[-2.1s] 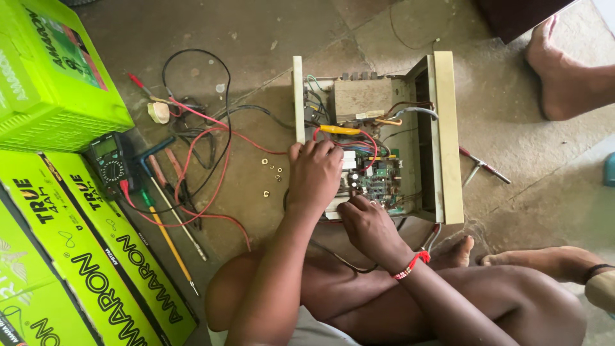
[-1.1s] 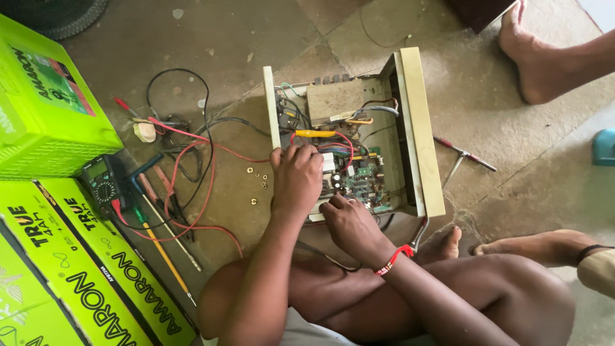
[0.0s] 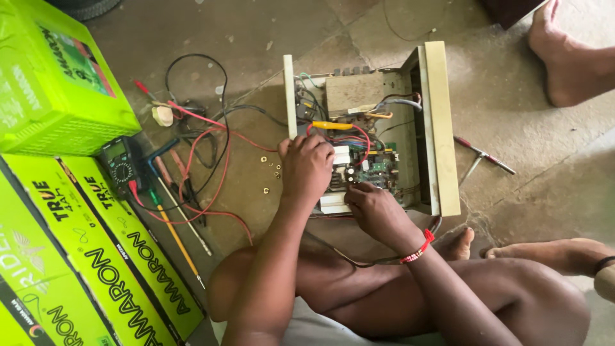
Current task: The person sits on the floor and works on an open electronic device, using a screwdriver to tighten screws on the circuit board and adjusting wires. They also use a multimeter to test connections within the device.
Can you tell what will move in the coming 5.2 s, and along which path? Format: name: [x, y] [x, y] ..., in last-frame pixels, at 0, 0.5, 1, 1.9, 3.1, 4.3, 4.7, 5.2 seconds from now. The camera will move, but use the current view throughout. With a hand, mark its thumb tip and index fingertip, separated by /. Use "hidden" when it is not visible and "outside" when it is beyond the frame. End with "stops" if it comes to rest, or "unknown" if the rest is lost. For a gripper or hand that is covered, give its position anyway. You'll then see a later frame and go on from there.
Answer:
left hand: [333, 154]/[331, 152] [332, 153]/[329, 153] [331, 152]/[328, 152] [331, 154]/[330, 155] [338, 148]/[335, 150] [342, 146]/[338, 150] [346, 146]/[342, 152] [368, 146]/[362, 153]
right hand: [349, 205]/[353, 204] [347, 205]/[347, 201] [352, 207]/[352, 203] [391, 201]/[389, 193] [394, 240]/[396, 234] [390, 202]/[389, 202] [397, 192]/[397, 186] [398, 189]/[396, 184]

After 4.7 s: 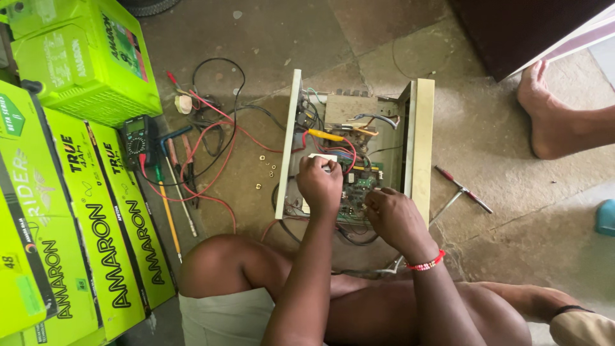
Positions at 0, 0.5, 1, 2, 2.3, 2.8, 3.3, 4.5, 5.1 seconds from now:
left hand: [333, 161]/[328, 166] [352, 164]/[345, 169] [282, 163]/[272, 161] [257, 167]/[257, 161] [259, 167]/[260, 160] [257, 163]/[258, 158] [252, 163]/[251, 158] [377, 300]/[380, 267] [202, 219]/[196, 218]
right hand: [367, 208]/[369, 204] [369, 207]/[368, 202] [363, 206]/[362, 200] [250, 201]/[248, 198] [259, 217]/[256, 201] [248, 247]/[246, 233] [460, 203]/[457, 192] [457, 189]/[465, 184] [371, 233]/[365, 211]

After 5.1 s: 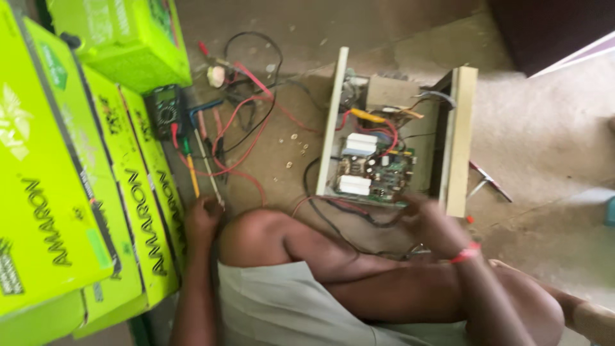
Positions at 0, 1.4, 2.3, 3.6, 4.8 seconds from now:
yellow screwdriver with green handle: [192, 173] [193, 173] [189, 254] [375, 183] [358, 185]
left hand: [221, 201]/[214, 200] [208, 191]/[207, 188] [190, 237]/[195, 244] [363, 192]/[363, 180] [351, 196]/[347, 185]
right hand: [403, 222]/[397, 201] [378, 241]/[371, 217] [368, 246]/[361, 223] [369, 179]/[378, 151] [359, 200]/[357, 175]

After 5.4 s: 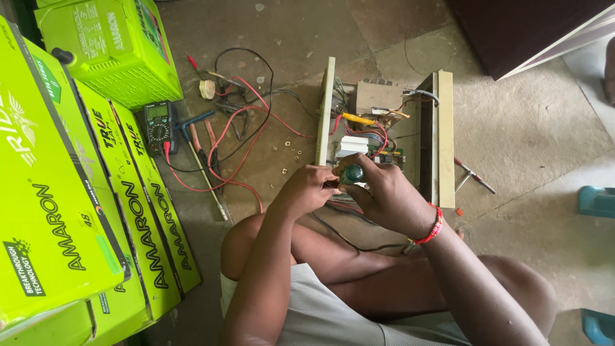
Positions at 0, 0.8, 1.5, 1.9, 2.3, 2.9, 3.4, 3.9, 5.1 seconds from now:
yellow screwdriver with green handle: [349, 177] [350, 179] [351, 185] [348, 180] [342, 188] hidden hidden [337, 187] [345, 192]
left hand: [340, 191]/[335, 181] [332, 189]/[339, 181] [339, 193]/[338, 183] [335, 188]/[336, 183] [341, 196]/[342, 190] [347, 198]/[352, 189] [344, 197]/[351, 188] [341, 198]/[348, 188] [335, 193]/[341, 185]
right hand: [347, 190]/[347, 167] [348, 191]/[349, 167] [351, 199]/[345, 176] [335, 192]/[336, 167] [366, 204]/[370, 203] [372, 206]/[372, 204] [369, 205]/[363, 203] [369, 209]/[352, 195] [366, 203]/[340, 185]

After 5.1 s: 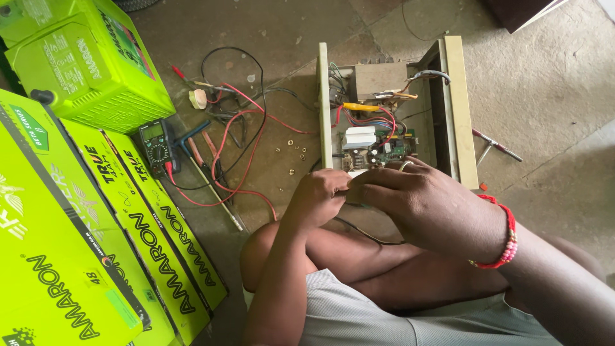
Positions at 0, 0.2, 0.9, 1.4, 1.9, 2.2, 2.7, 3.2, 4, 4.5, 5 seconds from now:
yellow screwdriver with green handle: [357, 196] [359, 197] [359, 197] [358, 195] [359, 200] [358, 204] [357, 201] [353, 200] [354, 202] [393, 198] [558, 186]
left hand: [347, 193]/[352, 185] [348, 195]/[350, 184] [350, 197]/[348, 188] [347, 197]/[349, 184] [354, 196]/[350, 189] [348, 199]/[346, 190] [348, 200]/[349, 180] [350, 197]/[349, 189] [345, 199]/[346, 189] [359, 207]/[353, 186] [360, 200]/[363, 201]
right hand: [383, 212]/[352, 195] [375, 220]/[355, 188] [375, 221]/[357, 186] [373, 208]/[361, 184] [365, 221]/[352, 181] [372, 215]/[358, 192] [361, 219]/[349, 186] [368, 215]/[350, 181] [362, 216]/[347, 185] [439, 230]/[430, 199] [592, 169]/[597, 168]

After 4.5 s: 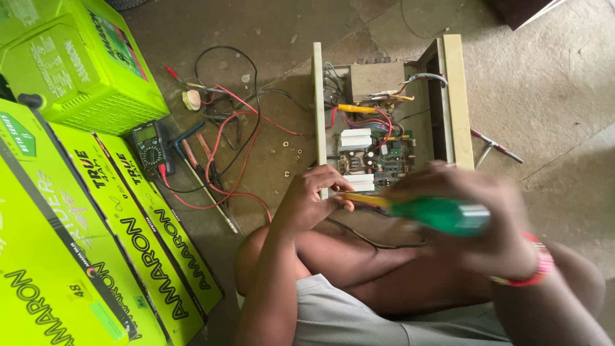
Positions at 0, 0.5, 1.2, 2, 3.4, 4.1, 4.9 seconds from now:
yellow screwdriver with green handle: [386, 204] [566, 191] [477, 166] [466, 169] [468, 181] [464, 190] [474, 183]
left hand: [356, 209]/[350, 188] [360, 200]/[363, 200] [440, 190]/[443, 177] [427, 183]/[435, 176] [430, 185]/[434, 181] [430, 189]/[435, 182] [452, 189]/[457, 183]
right hand: [434, 238]/[424, 206] [604, 174]/[610, 172] [498, 155]/[507, 147] [492, 158]/[496, 150] [494, 192]/[504, 161] [482, 192]/[493, 180] [487, 191]/[504, 175]

